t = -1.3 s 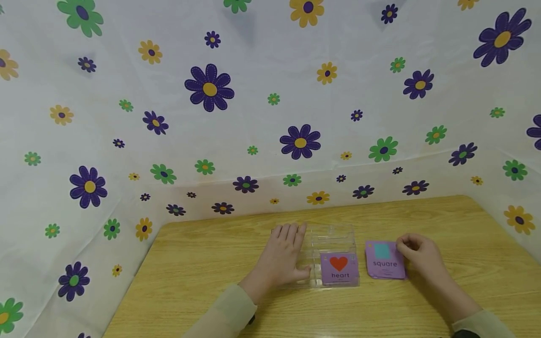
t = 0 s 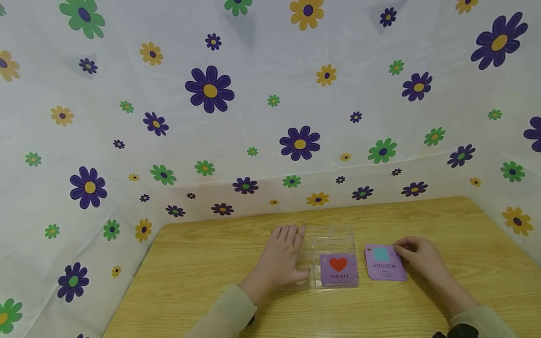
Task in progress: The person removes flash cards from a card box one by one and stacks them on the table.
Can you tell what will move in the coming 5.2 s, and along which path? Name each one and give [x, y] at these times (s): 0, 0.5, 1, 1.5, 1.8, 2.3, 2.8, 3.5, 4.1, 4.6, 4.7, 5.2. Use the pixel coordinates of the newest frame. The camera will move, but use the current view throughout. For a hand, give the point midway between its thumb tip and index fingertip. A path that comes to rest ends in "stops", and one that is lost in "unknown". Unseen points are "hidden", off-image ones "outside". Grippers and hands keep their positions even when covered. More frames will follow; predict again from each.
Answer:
right hand: [378, 243] [378, 244] [377, 244] [377, 243] [377, 243] [377, 240] [376, 238] [370, 237] [364, 236] [358, 238] [356, 238] [351, 240]

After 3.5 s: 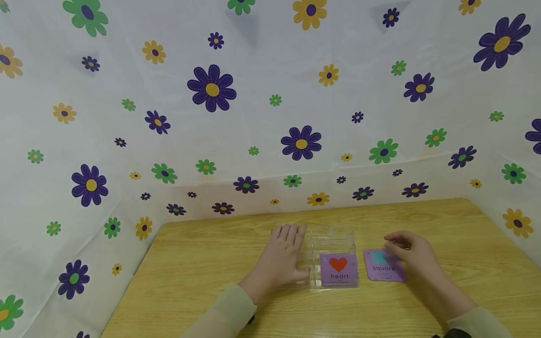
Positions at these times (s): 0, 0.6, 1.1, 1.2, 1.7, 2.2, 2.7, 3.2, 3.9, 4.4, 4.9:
right hand: [370, 238] [364, 236] [358, 238] [357, 238] [351, 241] [346, 245] [343, 248] [340, 249] stops

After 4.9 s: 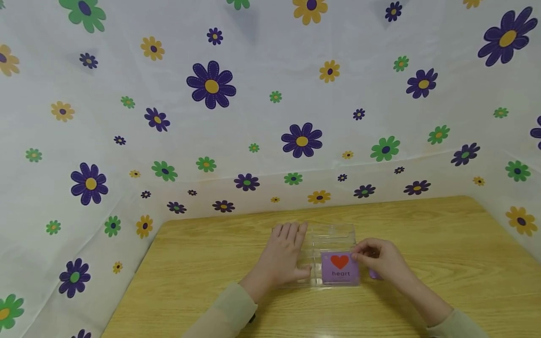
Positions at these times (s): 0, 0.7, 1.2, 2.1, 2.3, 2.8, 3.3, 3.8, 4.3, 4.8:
purple heart flash card: [340, 267] [340, 265] [341, 264] [343, 260] [344, 260] [347, 259] [353, 260] [361, 260] [369, 259] [375, 258]
right hand: [339, 250] [340, 247] [340, 245] [342, 242] [343, 241] [345, 240] [350, 240] [356, 240] [363, 238] [368, 236]

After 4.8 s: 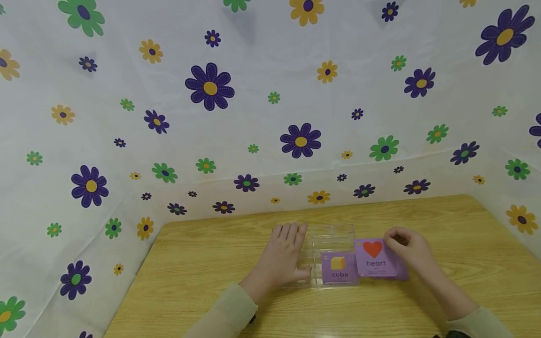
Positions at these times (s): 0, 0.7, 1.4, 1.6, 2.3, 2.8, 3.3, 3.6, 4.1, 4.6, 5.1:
purple heart flash card: [375, 257] [381, 258] [386, 260] [386, 260] [387, 262] stops
right hand: [368, 236] [374, 237] [377, 238] stops

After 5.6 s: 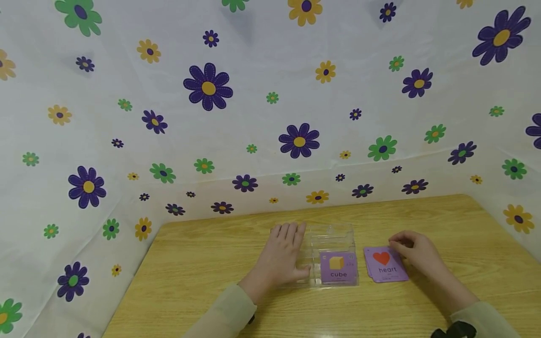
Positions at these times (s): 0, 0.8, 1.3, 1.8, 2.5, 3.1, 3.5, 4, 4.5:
right hand: [375, 238] [371, 237] [367, 237] [362, 238] [357, 240] [351, 244] [348, 246] [344, 248] [342, 251]

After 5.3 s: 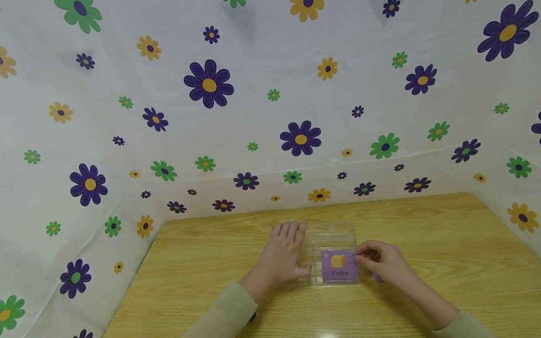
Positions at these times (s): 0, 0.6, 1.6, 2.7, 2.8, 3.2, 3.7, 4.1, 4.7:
purple cube flash card: [340, 266] [340, 266] [340, 265] [340, 262] [340, 261] [342, 256] [344, 255] [350, 254] [357, 254]
right hand: [341, 252] [340, 252] [340, 251] [341, 244] [342, 243] [343, 240] [345, 238] [349, 236] [354, 235]

